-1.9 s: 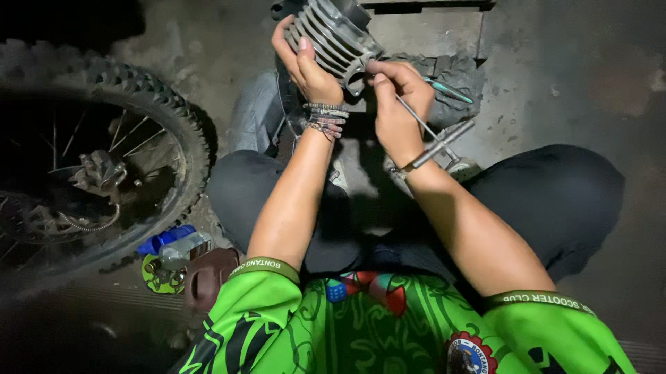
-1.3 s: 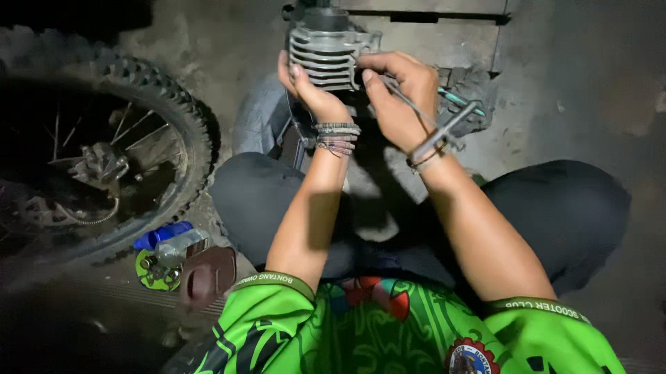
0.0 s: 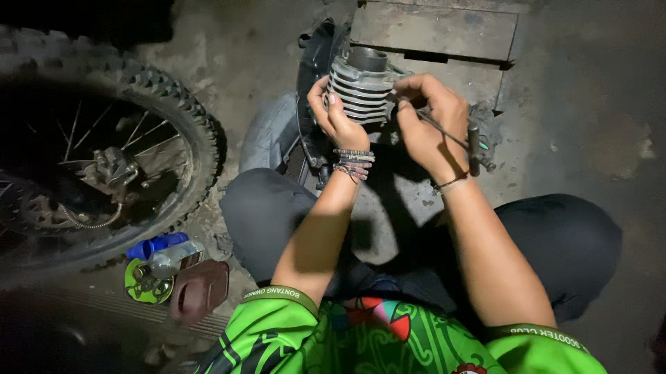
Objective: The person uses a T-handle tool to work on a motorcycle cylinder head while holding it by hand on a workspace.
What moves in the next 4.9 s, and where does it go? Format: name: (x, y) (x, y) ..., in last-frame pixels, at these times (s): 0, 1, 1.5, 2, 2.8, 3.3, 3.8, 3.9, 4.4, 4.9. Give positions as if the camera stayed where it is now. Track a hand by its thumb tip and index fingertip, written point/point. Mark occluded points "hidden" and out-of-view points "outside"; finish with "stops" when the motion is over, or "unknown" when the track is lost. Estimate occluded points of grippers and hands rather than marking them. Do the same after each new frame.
metal T-handle wrench: (451, 136) (481, 119) (483, 116) (473, 123) (450, 155) (452, 151) (458, 147) (457, 155) (448, 163) (436, 155)
right hand: (406, 103)/(396, 87) (411, 101)/(411, 80) (414, 96)/(412, 85) (416, 95)/(406, 89) (408, 109)/(398, 95) (410, 107)/(401, 89) (412, 104)/(399, 89) (402, 108)/(392, 89) (399, 113)/(388, 96) (389, 109)/(380, 105)

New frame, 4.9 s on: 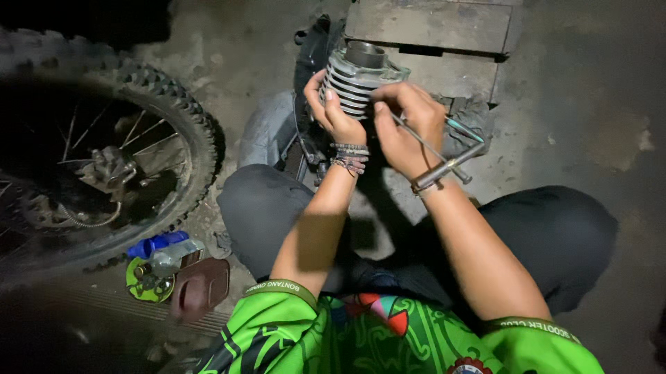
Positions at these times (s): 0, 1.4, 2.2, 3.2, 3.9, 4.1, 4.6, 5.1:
finned metal engine cylinder: (359, 81) (398, 96) (397, 98) (402, 95) stops
metal T-handle wrench: (429, 146) (498, 139) (454, 174) (428, 188) (409, 190) (410, 193) (409, 190) (417, 194)
left hand: (326, 91)/(324, 74) (372, 59)/(379, 64) (379, 59)/(384, 63) stops
right hand: (381, 102)/(372, 98) (429, 99)/(417, 92) (417, 134)/(406, 130) (406, 131)/(399, 128) (403, 131)/(391, 123) (400, 133)/(388, 127) (401, 130)/(391, 125) (403, 131)/(394, 126)

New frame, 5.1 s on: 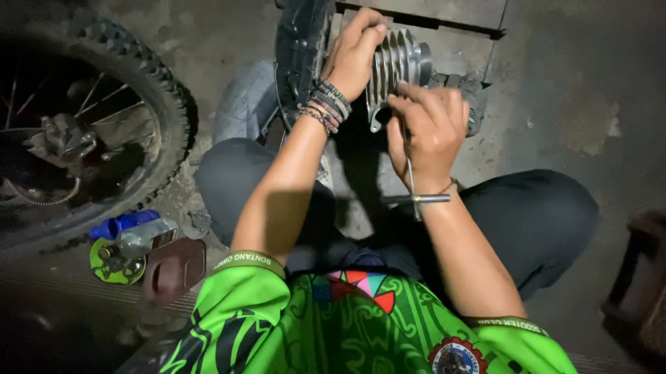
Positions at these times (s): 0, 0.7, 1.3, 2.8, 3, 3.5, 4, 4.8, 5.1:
metal T-handle wrench: (411, 177) (403, 169) (405, 166) (404, 172) (409, 170) (415, 168) (414, 169) (423, 172) (429, 171)

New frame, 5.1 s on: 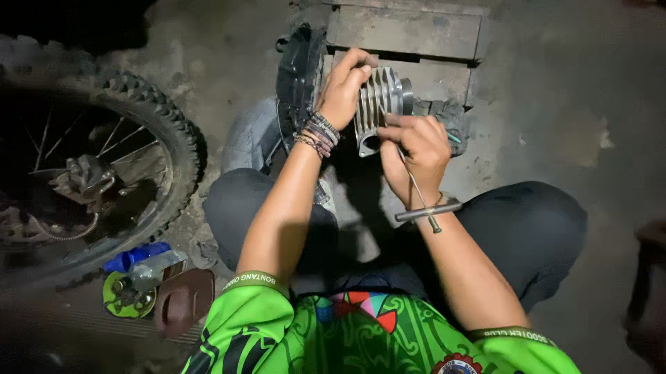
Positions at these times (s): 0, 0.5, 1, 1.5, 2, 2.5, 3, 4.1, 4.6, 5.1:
finned metal engine cylinder: (381, 104) (378, 104) (378, 103) (378, 100) (383, 97) (383, 100) (383, 101) (389, 104) (391, 102) (394, 101)
metal T-handle wrench: (416, 187) (399, 181) (390, 189) (389, 199) (392, 187) (404, 193) (413, 193) (430, 185) (430, 185) (450, 175)
left hand: (365, 69)/(372, 69) (363, 68)/(372, 67) (362, 67)/(372, 66) (362, 67)/(366, 68) (369, 64)/(373, 65) (365, 63)/(373, 64) (366, 66)/(371, 69) (378, 71)/(377, 69) (380, 69)/(377, 71) (385, 66)/(378, 68)
right hand: (392, 135)/(378, 134) (386, 135)/(378, 131) (383, 129)/(377, 130) (377, 136)/(371, 145) (381, 125)/(373, 132) (382, 143)/(374, 144) (389, 142)/(379, 142) (397, 152)/(390, 151) (400, 149)/(394, 154) (411, 135)/(401, 141)

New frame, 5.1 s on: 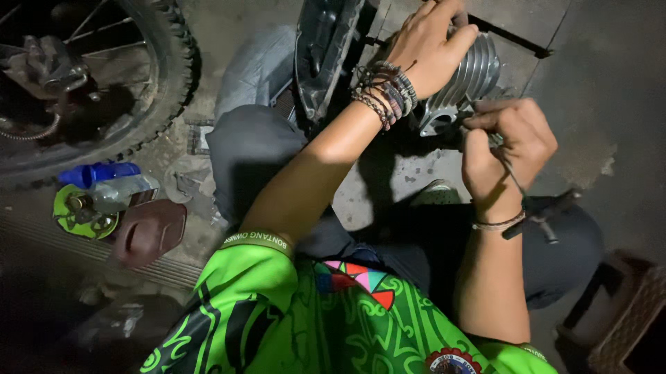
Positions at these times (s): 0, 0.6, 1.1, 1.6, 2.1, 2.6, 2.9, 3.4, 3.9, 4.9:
finned metal engine cylinder: (462, 76) (464, 77) (463, 76) (463, 78) (468, 84) (480, 89) (483, 86) stops
metal T-handle wrench: (514, 181) (517, 172) (522, 172) (519, 176) (532, 182) (539, 184) (558, 181) (553, 186) (551, 185) (556, 177)
left hand: (469, 30)/(456, 31) (474, 31)/(460, 33) (473, 30)/(456, 34) (476, 33)/(462, 33) (496, 47)/(486, 38) (515, 54)/(496, 46) (524, 52)/(512, 39) (524, 50)/(512, 36) (520, 45)/(504, 38) (518, 44)/(494, 40)
right hand: (481, 124)/(469, 128) (476, 128)/(460, 132) (476, 123)/(461, 130) (478, 134)/(463, 137) (494, 124)/(478, 132) (501, 142)/(485, 142) (505, 136)/(488, 136) (514, 134)/(501, 134) (514, 130)/(500, 134) (517, 120)/(503, 124)

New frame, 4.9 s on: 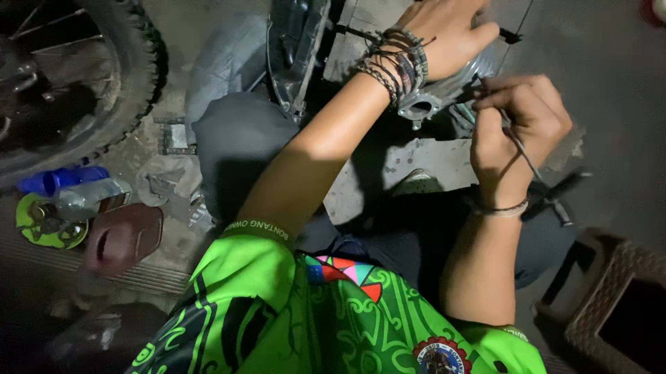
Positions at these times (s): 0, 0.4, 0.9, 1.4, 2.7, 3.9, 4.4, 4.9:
finned metal engine cylinder: (458, 71) (456, 70) (455, 69) (456, 69) (456, 68) (436, 67) stops
metal T-handle wrench: (529, 161) (518, 159) (517, 164) (517, 163) (542, 156) (484, 169) (476, 174) (476, 197)
left hand: (489, 29)/(465, 25) (485, 24)/(469, 16) (486, 20)/(463, 17) (485, 20)/(462, 16) (483, 19)/(467, 13) (452, 20)/(444, 24) (453, 21)/(446, 23) (443, 18)/(436, 17)
right hand: (489, 105)/(476, 110) (474, 113)/(458, 115) (474, 111)/(458, 120) (478, 115)/(463, 118) (473, 104)/(460, 118) (449, 125)/(434, 115) (448, 127)/(434, 110) (448, 139)/(436, 123)

